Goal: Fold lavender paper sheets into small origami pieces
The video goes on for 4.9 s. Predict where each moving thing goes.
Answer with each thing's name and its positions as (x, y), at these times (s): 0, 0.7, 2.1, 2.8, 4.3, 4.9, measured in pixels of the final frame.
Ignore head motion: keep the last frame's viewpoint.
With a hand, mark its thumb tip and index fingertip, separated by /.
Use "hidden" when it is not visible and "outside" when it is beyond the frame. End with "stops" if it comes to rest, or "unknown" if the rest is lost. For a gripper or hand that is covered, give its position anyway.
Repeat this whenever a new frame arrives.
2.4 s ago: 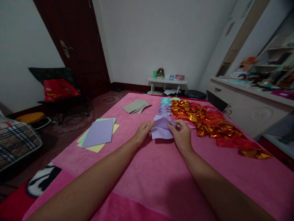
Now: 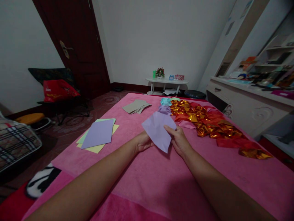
creased lavender paper sheet: (159, 130) (159, 131) (159, 132) (160, 131) (161, 138) (159, 138)
right hand: (164, 126)/(163, 127) (169, 124)/(171, 121) (163, 131)/(162, 125) (164, 130)/(165, 121) (164, 129)/(164, 131) (164, 131)/(164, 133)

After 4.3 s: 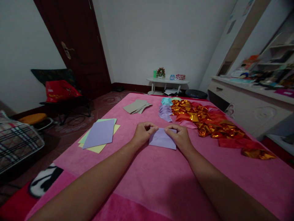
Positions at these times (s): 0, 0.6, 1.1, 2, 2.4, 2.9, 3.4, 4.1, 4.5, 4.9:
creased lavender paper sheet: (162, 138) (160, 138) (167, 130) (164, 131) (161, 134) (164, 129) (162, 130) (162, 133) (160, 131) (160, 130)
left hand: (159, 128)/(157, 130) (156, 128)/(153, 130) (149, 119)/(147, 126) (162, 128)/(161, 131) (156, 123)/(154, 126) (161, 134)/(157, 119) (156, 124)/(155, 124) (158, 129)/(154, 119) (157, 130)/(158, 129) (157, 129)/(156, 131)
right hand: (165, 129)/(165, 131) (165, 131)/(165, 133) (174, 125)/(175, 130) (171, 122)/(173, 118) (167, 125)/(170, 128) (173, 123)/(174, 125) (172, 122)/(171, 126) (168, 126)/(171, 119) (169, 128)/(168, 128) (171, 128)/(166, 126)

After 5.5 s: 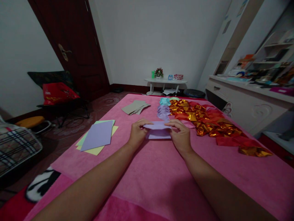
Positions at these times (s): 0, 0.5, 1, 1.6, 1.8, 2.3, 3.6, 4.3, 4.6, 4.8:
creased lavender paper sheet: (158, 130) (155, 129) (147, 139) (147, 141) (147, 140) (148, 139) (148, 135) (149, 135) (148, 135) (149, 133)
left hand: (153, 126)/(153, 125) (151, 125)/(149, 130) (143, 132)/(142, 124) (142, 135)/(148, 135) (145, 150)/(150, 140) (142, 146)/(148, 142) (141, 135)/(137, 138) (140, 136)/(143, 134) (147, 142)/(150, 139) (146, 138)/(148, 139)
right hand: (167, 126)/(165, 126) (164, 127)/(166, 128) (159, 136)/(159, 133) (159, 139)/(155, 140) (161, 140)/(154, 139) (162, 146)/(155, 141) (158, 141)/(162, 146) (160, 140)/(160, 139) (159, 139)/(159, 140) (159, 134)/(160, 136)

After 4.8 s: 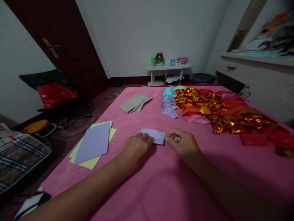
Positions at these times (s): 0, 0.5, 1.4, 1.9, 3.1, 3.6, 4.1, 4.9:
creased lavender paper sheet: (153, 136) (149, 131) (154, 145) (155, 144) stops
left hand: (149, 144)/(152, 143) (149, 132)/(149, 132) (151, 157)/(156, 155) (153, 156)/(158, 152) (157, 153)/(155, 155) (157, 150)/(153, 155) (155, 152)/(152, 155) (154, 152)/(151, 154)
right hand: (166, 137)/(166, 138) (165, 134)/(163, 129) (169, 150)/(162, 151) (171, 154)/(162, 154) (166, 157)/(166, 161) (165, 159)/(166, 166) (170, 160)/(167, 164) (168, 161)/(161, 163)

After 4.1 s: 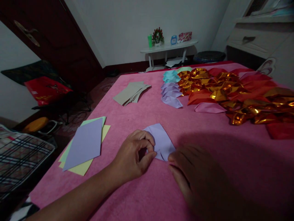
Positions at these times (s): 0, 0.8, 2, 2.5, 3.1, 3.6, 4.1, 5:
creased lavender paper sheet: (159, 142) (158, 141) (165, 141) (168, 138) (167, 137) (167, 137) (168, 138) (165, 146)
left hand: (155, 153)/(152, 157) (155, 153)/(152, 156) (160, 155)/(161, 152) (159, 161)/(166, 154) (156, 160)/(164, 157) (158, 163)/(167, 158) (151, 156)/(164, 157) (159, 161)/(164, 160)
right hand: (176, 163)/(172, 168) (173, 167)/(164, 168) (182, 148)/(166, 144) (175, 151)/(171, 154) (172, 147)/(174, 154) (173, 148)/(173, 152) (173, 148)/(174, 152) (188, 154)/(179, 152)

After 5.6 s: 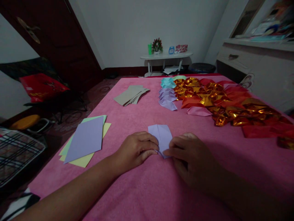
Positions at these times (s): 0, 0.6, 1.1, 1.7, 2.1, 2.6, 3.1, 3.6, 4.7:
left hand: (158, 153)/(161, 152) (161, 148)/(156, 150) (158, 148)/(155, 150) (157, 146)/(153, 150) (158, 148)/(156, 148) (158, 147)/(154, 150) (158, 147)/(159, 150) (159, 164)/(165, 158) (160, 166)/(166, 159)
right hand: (175, 156)/(166, 158) (172, 160)/(168, 162) (169, 160)/(163, 162) (169, 164)/(163, 166) (170, 164)/(162, 164) (169, 165)/(164, 168) (169, 166)/(164, 168) (185, 158)/(169, 154) (168, 150)/(171, 155)

